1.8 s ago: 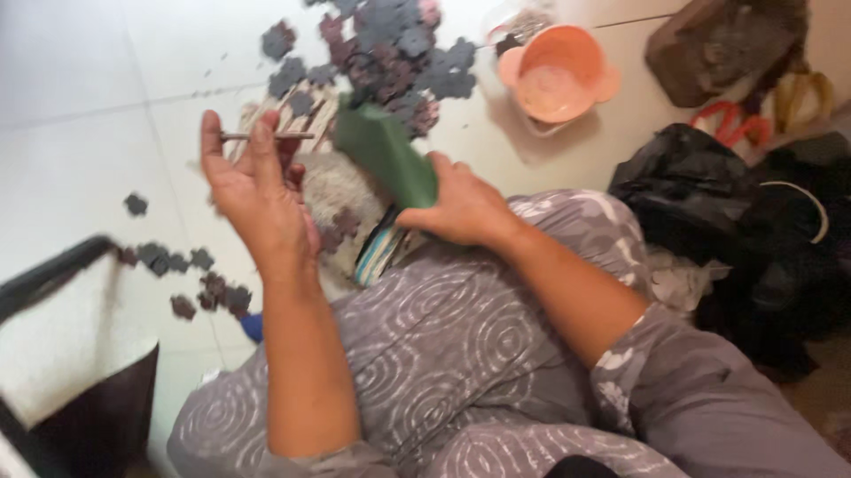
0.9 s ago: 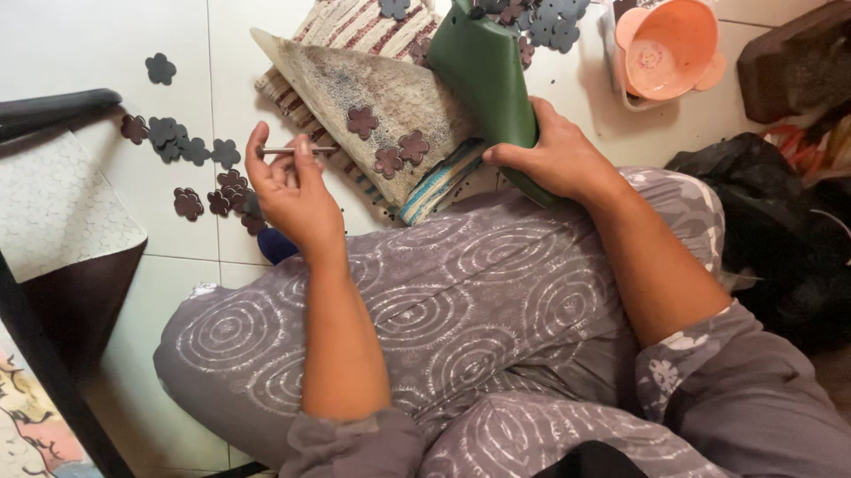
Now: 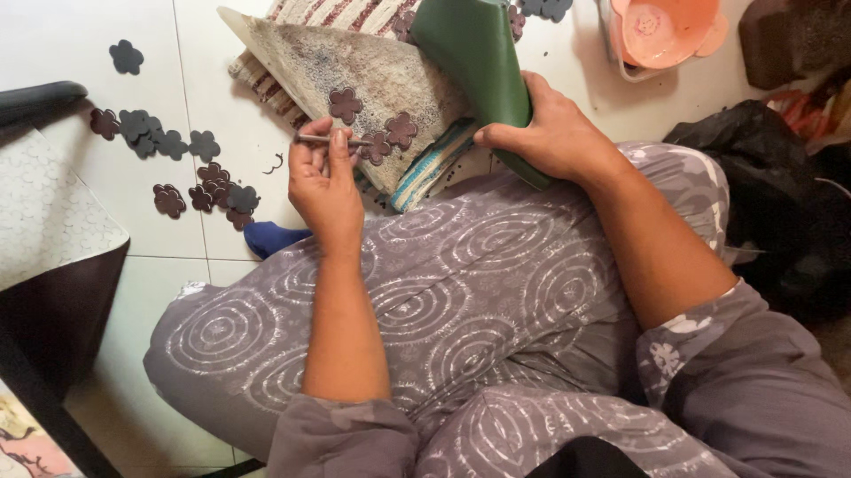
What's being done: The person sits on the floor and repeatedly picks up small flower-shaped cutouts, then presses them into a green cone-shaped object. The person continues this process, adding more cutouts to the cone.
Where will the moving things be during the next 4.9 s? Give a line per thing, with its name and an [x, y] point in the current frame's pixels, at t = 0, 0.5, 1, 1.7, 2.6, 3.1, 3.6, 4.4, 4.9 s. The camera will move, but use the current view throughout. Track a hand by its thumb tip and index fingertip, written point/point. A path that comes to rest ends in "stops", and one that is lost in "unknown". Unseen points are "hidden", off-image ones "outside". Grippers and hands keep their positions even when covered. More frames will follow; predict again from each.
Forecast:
green shoe last: [479, 64] [478, 65] [478, 68] [724, 67] [458, 103] [452, 166] [516, 69] [529, 57] [663, 30]
thin metal hole punch: [332, 139] [340, 141] [355, 133] [391, 122] [383, 122] [354, 127] [314, 99] [323, 97] [346, 89]
left hand: [338, 136]/[328, 122] [346, 136]/[339, 124] [365, 137]/[362, 121] [391, 136]/[389, 114] [386, 134]/[384, 117] [359, 124]/[358, 113] [318, 94]/[312, 77] [334, 95]/[328, 81] [354, 91]/[344, 76]
right hand: [485, 139]/[517, 80] [482, 140]/[513, 79] [482, 147]/[516, 79] [521, 251]/[537, 129] [484, 230]/[507, 109] [490, 250]/[490, 135] [548, 181]/[538, 105] [546, 148]/[533, 109] [492, 232]/[512, 86]

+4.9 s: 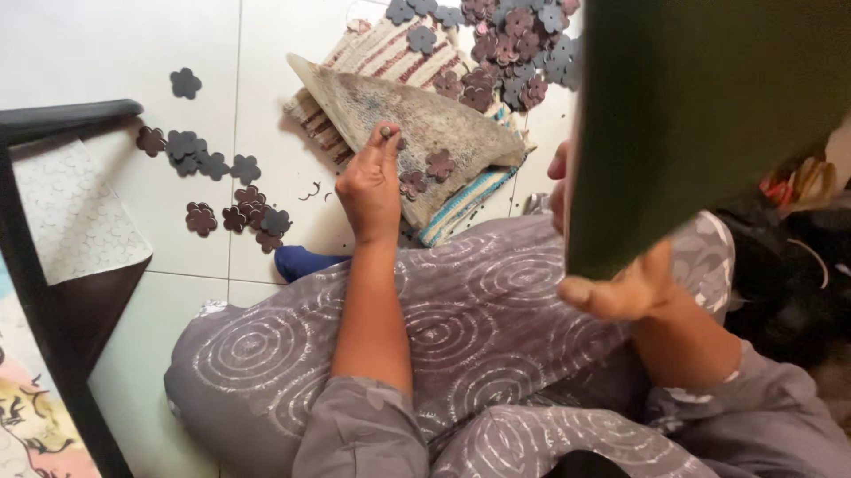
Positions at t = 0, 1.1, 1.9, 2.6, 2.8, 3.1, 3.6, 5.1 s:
green shoe last: [685, 119] [605, 97] [466, 162] [516, 120] [507, 126] [505, 129] [507, 130] [515, 144]
thin metal hole punch: [387, 134] [401, 127] [392, 130] [404, 156] [408, 157] [411, 160] [421, 156] [444, 152]
left hand: [394, 137]/[387, 123] [402, 139]/[397, 120] [390, 135]/[388, 122] [419, 159]/[421, 148] [421, 158]/[421, 148] [419, 161]/[420, 150] [432, 163]/[434, 153] [443, 157]/[444, 145]
right hand: [529, 271]/[554, 148] [502, 247]/[521, 158] [490, 243]/[506, 141] [522, 207]/[549, 124] [515, 211]/[550, 126] [514, 214]/[549, 129] [505, 228]/[552, 129] [544, 252]/[576, 142]

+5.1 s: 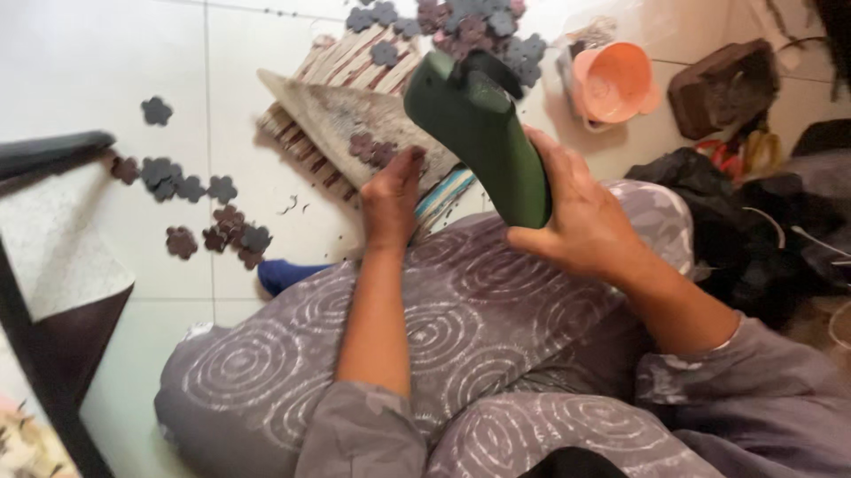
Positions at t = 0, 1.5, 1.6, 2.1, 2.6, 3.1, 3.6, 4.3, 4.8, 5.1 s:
green shoe last: [481, 139] [536, 110] [537, 110] [530, 117] [532, 103] [560, 93] [542, 97] [548, 97] [544, 100] [541, 97]
thin metal hole punch: [416, 155] [342, 161] [346, 159] [360, 163] [386, 175] [381, 86] [190, 233] [225, 220] [237, 216] [333, 161]
brown flower cutout: [362, 145] [358, 162] [359, 162] [379, 161] [401, 180] hidden hidden hidden hidden hidden
brown flower cutout: [383, 154] [383, 154] [383, 154] [400, 160] [413, 178] hidden hidden hidden hidden hidden
brown flower cutout with dark backing: [254, 238] [254, 238] [254, 238] [254, 238] [254, 238] [254, 238] [254, 238] [254, 236] [267, 218] [338, 155]
left hand: [416, 160]/[416, 149] [373, 161]/[346, 161] [374, 164]/[351, 168] [389, 167]/[368, 165] [409, 185]/[390, 174] [405, 72]/[405, 75] [227, 225]/[202, 216] [262, 241]/[236, 228] [266, 222]/[249, 224] [343, 165]/[332, 152]
right hand: [520, 240]/[537, 133] [556, 183]/[541, 151] [555, 182]/[539, 148] [548, 189]/[532, 147] [548, 183]/[533, 140] [570, 161]/[553, 144] [560, 169]/[545, 138] [567, 165]/[552, 141] [562, 167]/[548, 139] [560, 171]/[546, 140]

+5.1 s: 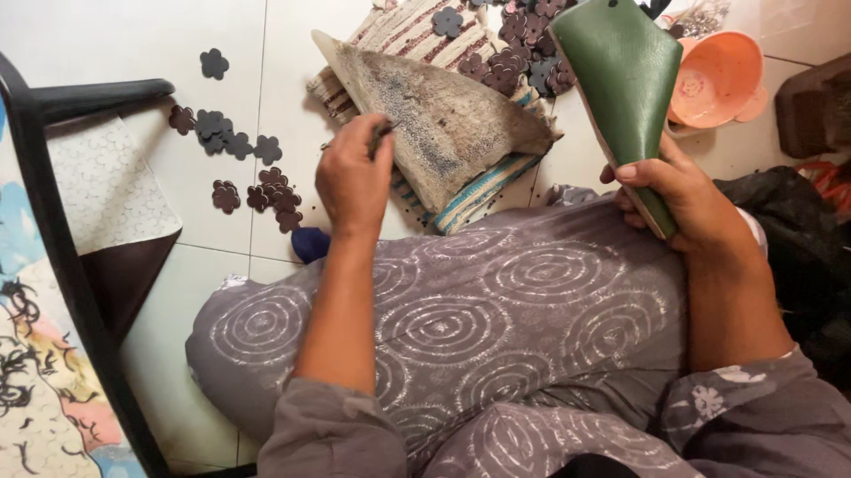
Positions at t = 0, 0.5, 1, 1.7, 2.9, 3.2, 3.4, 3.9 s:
green shoe last: [621, 82] [615, 84] [618, 87] [617, 93] [685, 49] [459, 120] [468, 119] [473, 122]
thin metal hole punch: [380, 131] [350, 158] [371, 115] [382, 124] [417, 115] [419, 114] stops
brown flower cutout with dark backing: [386, 126] [407, 133] stops
left hand: [390, 138]/[380, 123] [376, 146]/[369, 136] [379, 115]/[379, 104] [391, 120]/[390, 114] [422, 123]/[415, 102] [425, 126]/[422, 114] [425, 121]/[425, 110] [430, 124]/[426, 105]
right hand: [629, 171]/[618, 133] [627, 175]/[615, 129] [630, 176]/[618, 137] [630, 182]/[619, 135] [578, 242]/[592, 125] [492, 217]/[506, 127] [507, 226]/[525, 110] [496, 218]/[521, 125]

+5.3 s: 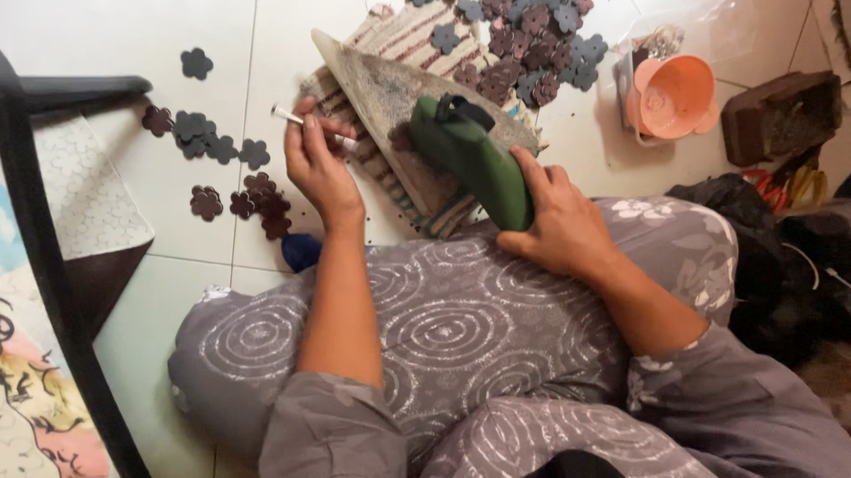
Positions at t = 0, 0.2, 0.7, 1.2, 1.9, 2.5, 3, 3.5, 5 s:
green shoe last: [475, 159] [504, 119] [600, 77] [584, 80] [571, 89] [555, 96] [549, 96] [542, 95] [530, 107]
thin metal hole punch: [308, 126] [372, 126] [384, 126] [256, 121] [211, 198] [235, 197] [341, 93] [335, 119] [370, 136]
brown flower cutout with dark backing: [403, 138] [403, 138] [415, 115] hidden hidden hidden hidden hidden hidden
brown flower cutout: hidden hidden hidden hidden [266, 209] [260, 201] [369, 97] [369, 108] [401, 156]
brown flower cutout: hidden hidden hidden hidden hidden [284, 204] [410, 95] [413, 88] [413, 88]
left hand: [311, 119]/[317, 102] [395, 136]/[377, 115] [405, 113]/[393, 110] [266, 102]/[278, 101] [255, 193]/[229, 185] [275, 207]/[243, 200] [384, 111]/[354, 80] [355, 114]/[345, 102] [378, 134]/[378, 121]
right hand: [504, 242]/[521, 148] [519, 219]/[536, 141] [579, 161]/[576, 135] [581, 154]/[566, 139] [567, 163]/[555, 140] [554, 171]/[547, 149] [544, 178]/[540, 155] [540, 179]/[534, 155] [533, 184]/[525, 163]

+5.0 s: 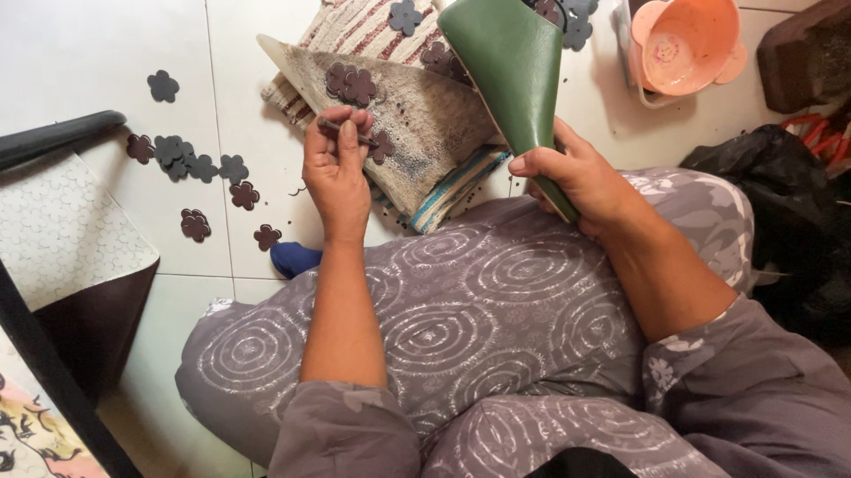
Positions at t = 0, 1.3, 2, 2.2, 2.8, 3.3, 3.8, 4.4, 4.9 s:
green shoe last: [509, 73] [441, 108] [576, 60] [466, 117] [459, 150] [514, 65] [582, 33] [564, 48] [543, 54]
thin metal hole punch: [343, 130] [393, 120] [397, 113] [399, 114] [363, 109] [370, 81] [378, 50] [357, 80] [340, 95]
brown flower cutout: [379, 146] hidden hidden hidden hidden [378, 135] [438, 56] stops
brown flower cutout: [359, 88] [359, 88] [359, 88] [359, 88] [359, 88] [359, 88] [368, 86] [378, 84] [384, 98]
left hand: [351, 126]/[350, 112] [397, 126]/[393, 107] [398, 125]/[394, 107] [397, 131]/[395, 114] [370, 114]/[373, 101] [381, 146]/[362, 120] [403, 64]/[392, 41] [364, 86]/[354, 71] [365, 103]/[352, 98]
right hand: [519, 163]/[514, 136] [492, 235]/[505, 110] [510, 248]/[533, 139] [473, 233]/[484, 138] [502, 234]/[502, 125] [524, 185]/[538, 110] [560, 149]/[565, 111] [550, 155]/[553, 108] [538, 160]/[536, 112]

